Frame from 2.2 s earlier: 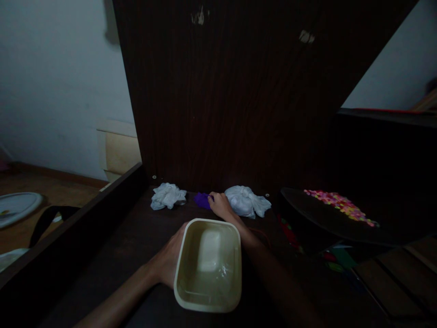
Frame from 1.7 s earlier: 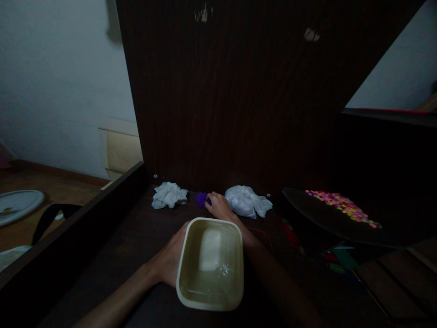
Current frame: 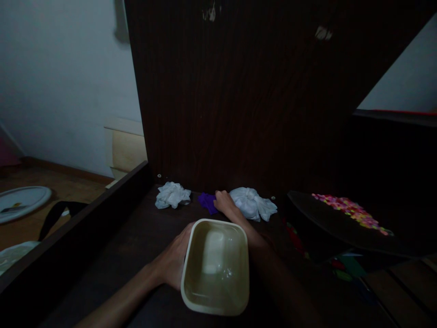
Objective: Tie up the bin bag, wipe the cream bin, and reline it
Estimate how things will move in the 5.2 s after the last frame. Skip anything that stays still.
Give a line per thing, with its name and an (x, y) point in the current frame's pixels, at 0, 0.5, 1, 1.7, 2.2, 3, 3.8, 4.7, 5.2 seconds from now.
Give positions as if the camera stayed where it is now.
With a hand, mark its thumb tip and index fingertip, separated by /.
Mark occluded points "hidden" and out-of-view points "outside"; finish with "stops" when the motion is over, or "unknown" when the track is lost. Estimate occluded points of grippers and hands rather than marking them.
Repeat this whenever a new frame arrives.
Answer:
cream plastic bin: (216, 266) (217, 267) (217, 267) (217, 263) (214, 243) (215, 237) (215, 237) (217, 244) (217, 247)
purple cloth: (211, 204) (212, 205) (210, 202) (226, 190) (241, 214) (204, 265) (205, 277) (208, 249) (203, 251)
left hand: (200, 296)/(207, 226) (199, 293)/(205, 225) (201, 293)/(206, 225) (204, 289)/(206, 225) (204, 260)/(203, 213) (203, 254)/(202, 211) (204, 260)/(204, 214) (206, 266)/(204, 217) (206, 260)/(205, 223)
right hand: (210, 201)/(213, 196) (209, 199)/(212, 196) (208, 190)/(211, 189) (223, 186)/(227, 175) (238, 200)/(236, 179) (216, 278)/(197, 261) (214, 259)/(203, 252) outside/(187, 274) (163, 320)/(178, 252)

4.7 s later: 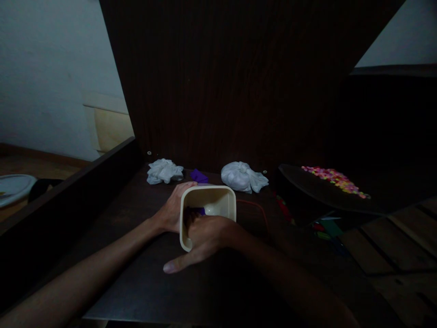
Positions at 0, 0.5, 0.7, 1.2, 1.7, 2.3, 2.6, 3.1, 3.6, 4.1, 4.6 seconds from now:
purple cloth: (199, 212) (195, 214) (196, 219) (203, 224) (201, 222) (199, 218) (199, 235) (197, 212) (192, 215) (198, 237) (201, 209)
left hand: (198, 230)/(195, 186) (198, 224)/(196, 189) (196, 223)/(193, 189) (195, 226)/(193, 187) (195, 226)/(193, 192) (193, 219)/(191, 188) (192, 228)/(191, 188) (196, 228)/(193, 193) (196, 219)/(193, 190) (192, 230)/(191, 189) (197, 227)/(196, 192)
right hand: (162, 278)/(181, 238) (158, 272)/(171, 219) (166, 296)/(178, 229) (190, 289)/(201, 226) (177, 281)/(186, 219) (160, 297)/(172, 214) (181, 322)/(186, 235) (176, 284)/(185, 217) (158, 284)/(170, 222) outside/(184, 238) (173, 284)/(188, 225)

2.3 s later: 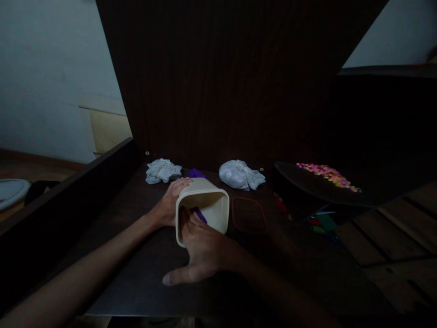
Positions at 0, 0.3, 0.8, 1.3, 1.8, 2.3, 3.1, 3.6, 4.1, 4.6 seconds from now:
purple cloth: (199, 215) (199, 231) (197, 209) (192, 212) (198, 233) (201, 206) (196, 219) (210, 220) (199, 209) (198, 233)
left hand: (193, 216)/(191, 186) (193, 225)/(191, 186) (196, 225)/(193, 190) (196, 216)/(192, 187) (192, 227)/(190, 186) (197, 224)/(195, 189) (192, 219)/(190, 185) (195, 230)/(194, 187) (196, 228)/(193, 190) (192, 229)/(194, 186)
right hand: (163, 291)/(172, 212) (184, 314)/(187, 232) (178, 279)/(185, 215) (160, 279)/(170, 220) outside/(185, 235) (175, 278)/(188, 223) (149, 301)/(176, 217) (187, 310)/(197, 226) (170, 284)/(189, 239) (192, 319)/(184, 234)

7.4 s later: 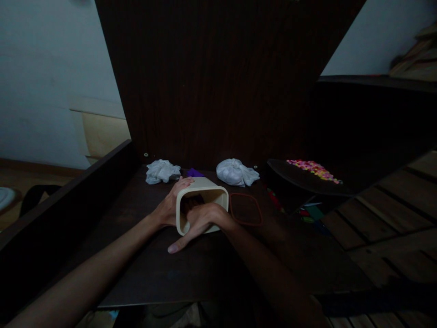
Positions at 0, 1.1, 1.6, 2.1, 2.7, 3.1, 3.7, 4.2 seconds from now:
purple cloth: (193, 200) (202, 211) (190, 202) (189, 216) (202, 209) (191, 203) (202, 219) (195, 203)
right hand: (168, 257)/(178, 218) (180, 283)/(186, 217) (161, 255)/(176, 220) (160, 300)/(174, 216) (170, 263)/(186, 215) (163, 249)/(170, 223) (183, 309)/(192, 221) (169, 262)/(179, 222)

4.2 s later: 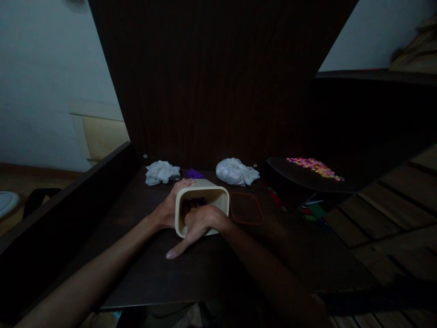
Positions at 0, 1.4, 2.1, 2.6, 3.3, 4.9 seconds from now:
purple cloth: (195, 203) (194, 210) (198, 204) (195, 212) (205, 207) (184, 207)
left hand: (193, 230)/(192, 186) (195, 226)/(193, 187) (195, 229)/(193, 188) (195, 221)/(192, 187) (198, 228)/(194, 188) (195, 217)/(190, 185)
right hand: (169, 262)/(179, 223) (163, 280)/(174, 225) (178, 264)/(186, 220) (169, 290)/(180, 213) (177, 259)/(192, 216) (161, 228)/(168, 195)

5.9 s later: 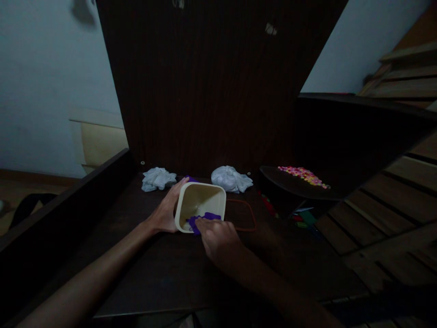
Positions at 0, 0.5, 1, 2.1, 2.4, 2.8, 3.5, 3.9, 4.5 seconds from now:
purple cloth: (203, 220) (184, 212) (200, 225) (188, 209) (191, 227) (198, 219) (186, 216) (195, 225) (188, 217)
left hand: (193, 226)/(188, 184) (193, 216)/(184, 184) (193, 229)/(187, 189) (192, 227)/(184, 190) (191, 230)/(186, 192) (194, 233)/(191, 194) (193, 232)/(187, 191) (196, 231)/(193, 191) (193, 229)/(188, 190)
right hand: (202, 234)/(194, 222) (176, 212)/(179, 218) (192, 253)/(193, 225) (151, 259)/(161, 225) (163, 311)/(180, 230) (187, 275)/(192, 239) (153, 270)/(169, 229) (167, 263)/(194, 246) (158, 267)/(174, 231)

